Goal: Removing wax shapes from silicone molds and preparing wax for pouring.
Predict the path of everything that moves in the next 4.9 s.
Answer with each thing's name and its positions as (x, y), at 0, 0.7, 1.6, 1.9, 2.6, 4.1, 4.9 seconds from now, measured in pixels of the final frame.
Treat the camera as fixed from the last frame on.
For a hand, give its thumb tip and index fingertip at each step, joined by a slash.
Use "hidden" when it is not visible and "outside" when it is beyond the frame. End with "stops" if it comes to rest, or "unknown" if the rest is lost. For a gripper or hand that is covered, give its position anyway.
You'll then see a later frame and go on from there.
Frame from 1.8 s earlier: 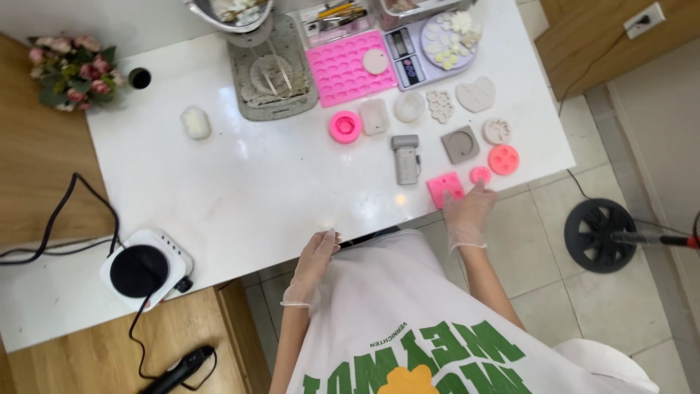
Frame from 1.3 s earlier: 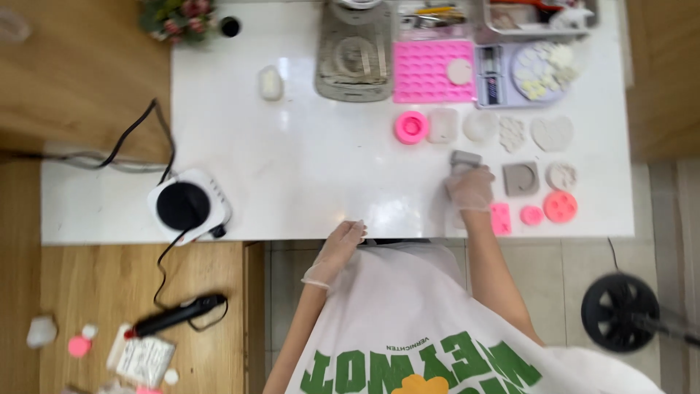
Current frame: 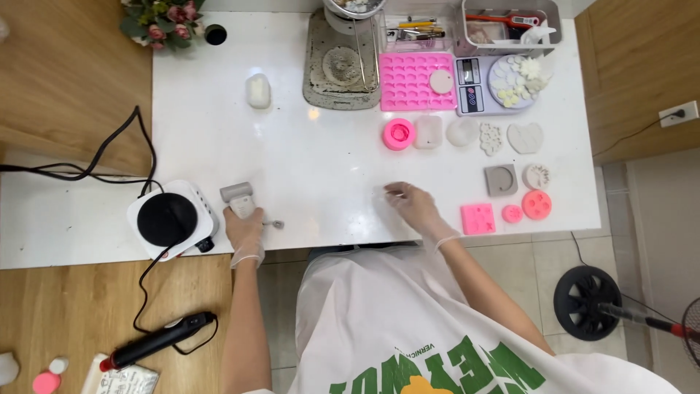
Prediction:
grey handheld mini fan: (240, 201) (233, 196) (224, 208) stops
translucent silicone bear mold: (258, 91) (258, 91) (314, 100) (399, 174) (425, 251) (422, 247) (423, 225)
white wax bear: (258, 89) (258, 89) (316, 96) (404, 172) (425, 253) (423, 245) (425, 225)
left hand: (264, 209)/(240, 207) (249, 186)/(226, 193) (333, 110)/(299, 83) (405, 192)/(392, 133) (421, 286)/(438, 232) (418, 223)/(416, 242) (420, 230)/(412, 237)
right hand: (386, 200)/(385, 190) (392, 200)/(390, 194) (381, 147)/(374, 136) (391, 180)/(398, 139) (421, 260)/(414, 220) (441, 216)/(416, 219) (447, 203)/(426, 207)

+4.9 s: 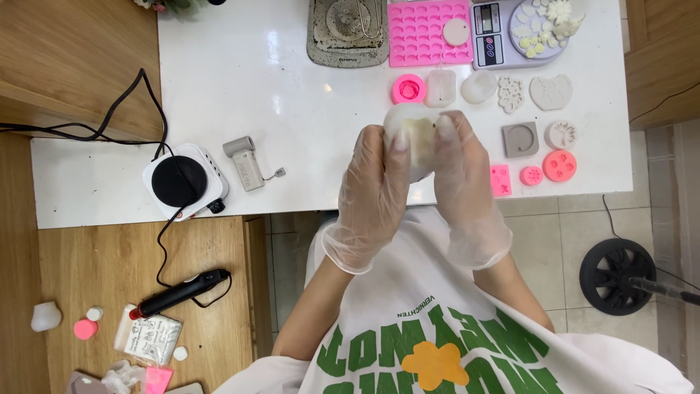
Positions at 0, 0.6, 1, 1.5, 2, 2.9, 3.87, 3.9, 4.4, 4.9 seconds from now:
translucent silicone bear mold: (416, 142) (424, 161) (424, 163) (422, 165) (415, 163) (403, 116) outside outside outside outside
white wax bear: (418, 142) (424, 158) (423, 162) (420, 165) (413, 160) (406, 116) outside outside outside outside
left hand: (406, 137)/(402, 154) (408, 131)/(410, 167) (402, 130)/(414, 169) (394, 131)/(413, 171) (390, 123)/(424, 159) (382, 130)/(385, 110) outside outside outside outside
right hand: (444, 118)/(424, 129) (449, 111)/(418, 130) (458, 107)/(417, 130) (455, 110)/(414, 140) (443, 109)/(409, 145) (475, 109)/(423, 94) outside outside outside outside

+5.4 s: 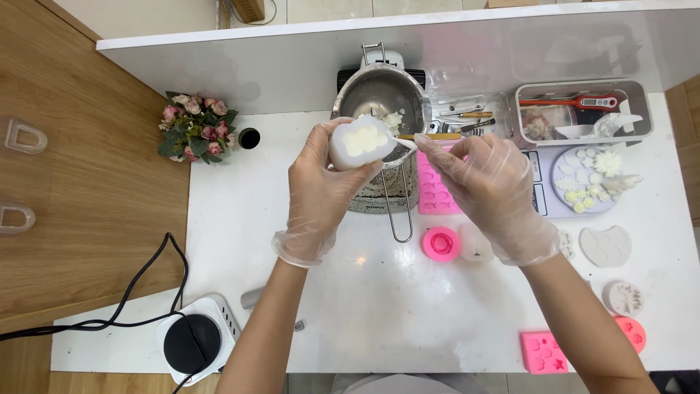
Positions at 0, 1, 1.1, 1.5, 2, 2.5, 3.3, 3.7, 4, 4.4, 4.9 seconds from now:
translucent silicone bear mold: (362, 143) (358, 145) (357, 146) (359, 147) (359, 145) (360, 139) (463, 248) outside outside outside outside
white wax bear: (364, 140) (360, 140) (360, 141) (363, 142) (363, 142) (358, 132) (464, 248) outside outside outside outside
yellow-handled craft knife: (427, 148) (428, 140) (421, 150) (414, 150) (419, 147) (484, 95) (456, 128) stops
left hand: (381, 168)/(350, 123) (377, 168)/(349, 123) (376, 166)/(348, 122) (378, 166)/(351, 121) (379, 170)/(350, 124) (361, 168)/(352, 119) (433, 271)/(436, 227) outside/(449, 364) outside outside outside
right hand: (439, 153)/(421, 141) (438, 150)/(424, 135) (435, 154)/(420, 137) (431, 157)/(413, 141) (433, 159)/(417, 141) (481, 104)/(485, 94) (508, 253)/(457, 216) (561, 376)/(486, 363) outside outside outside

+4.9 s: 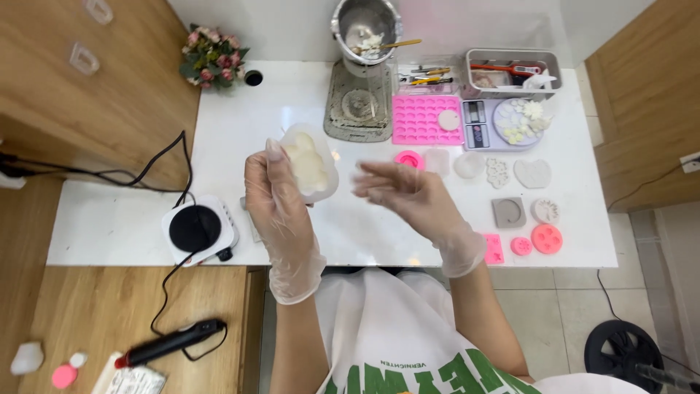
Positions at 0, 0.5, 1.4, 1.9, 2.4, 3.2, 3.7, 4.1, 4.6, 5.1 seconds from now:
translucent silicone bear mold: (307, 164) (361, 173) (394, 190) (397, 196) (403, 195) (387, 197) (388, 200) (388, 201) (394, 204) (389, 198)
white wax bear: (306, 163) (359, 173) (392, 192) (395, 198) (401, 194) (381, 190) (384, 196) (384, 197) (389, 200) (393, 186)
left hand: (271, 152)/(291, 165) (336, 153)/(346, 164) (368, 163)/(387, 179) (371, 169)/(389, 188) (372, 166)/(396, 185) (356, 151)/(390, 179) (358, 154)/(389, 184) (359, 161)/(389, 179) (367, 167)/(389, 182) (375, 166)/(375, 176)
right hand: (376, 200)/(371, 169) (425, 142)/(381, 142) (414, 150)/(388, 152) (423, 157)/(402, 175) (425, 156)/(404, 169) (408, 189)/(394, 166) (398, 207)/(392, 169) (396, 213)/(389, 170) (390, 217)/(393, 165) (400, 198)/(387, 183)

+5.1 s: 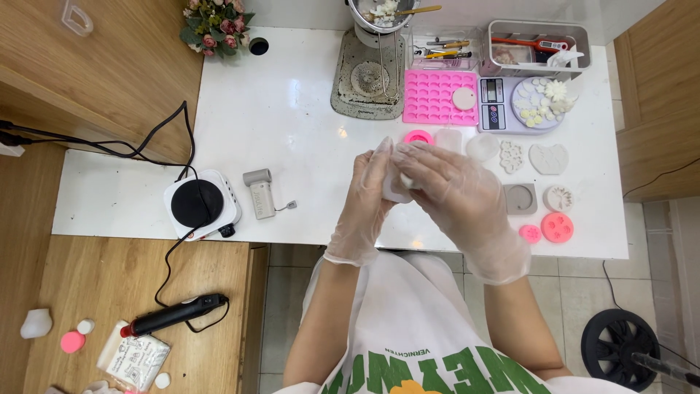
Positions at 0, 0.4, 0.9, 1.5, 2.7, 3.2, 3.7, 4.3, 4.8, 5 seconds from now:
translucent silicone bear mold: (398, 177) (410, 167) (412, 166) (390, 155) (391, 154) (391, 148) (386, 147) (379, 148) stops
white wax bear: (402, 164) (420, 160) (426, 162) (478, 158) (529, 157) (558, 140) (551, 137) (562, 122) (561, 112) (565, 117)
left hand: (383, 142)/(383, 153) (394, 139)/(391, 125) (390, 138)/(391, 129) (353, 125)/(384, 119) (374, 125)/(391, 134) (380, 123)/(393, 135) (375, 123)/(387, 136) (367, 124)/(379, 137) stops
right hand: (410, 179)/(397, 162) (419, 188)/(413, 168) (420, 181)/(414, 175) (480, 166)/(499, 138) (513, 152)/(542, 153) (542, 138)/(564, 136) (566, 135)/(553, 136) (572, 119)/(575, 122) (559, 112)/(569, 110) (568, 114)/(576, 113)

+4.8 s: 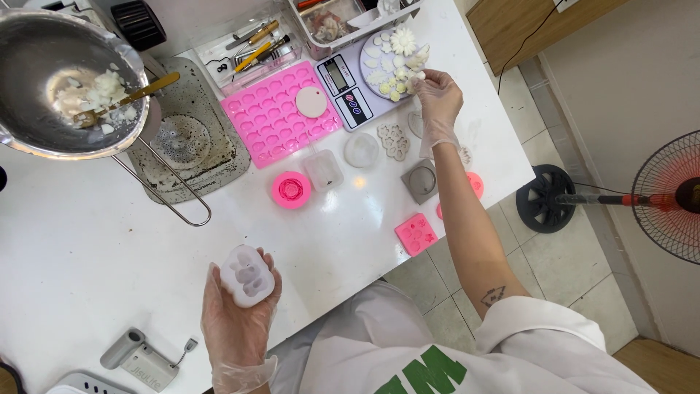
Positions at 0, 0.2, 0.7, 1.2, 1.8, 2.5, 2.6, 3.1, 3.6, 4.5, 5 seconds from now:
white wax bear: (417, 80) (423, 83) (430, 84) (422, 93) (442, 76) (433, 83) (432, 84) (426, 88) (415, 91) (409, 87) (407, 96)
right hand: (415, 82)/(423, 73) (424, 81)/(431, 73) (443, 74)/(437, 79) (432, 85)/(426, 89) (436, 82)/(446, 69) (424, 89)/(438, 73) (427, 90)/(438, 74) (439, 78)/(436, 79) (430, 83)/(427, 92) (418, 92)/(413, 93) (421, 84)/(416, 92)

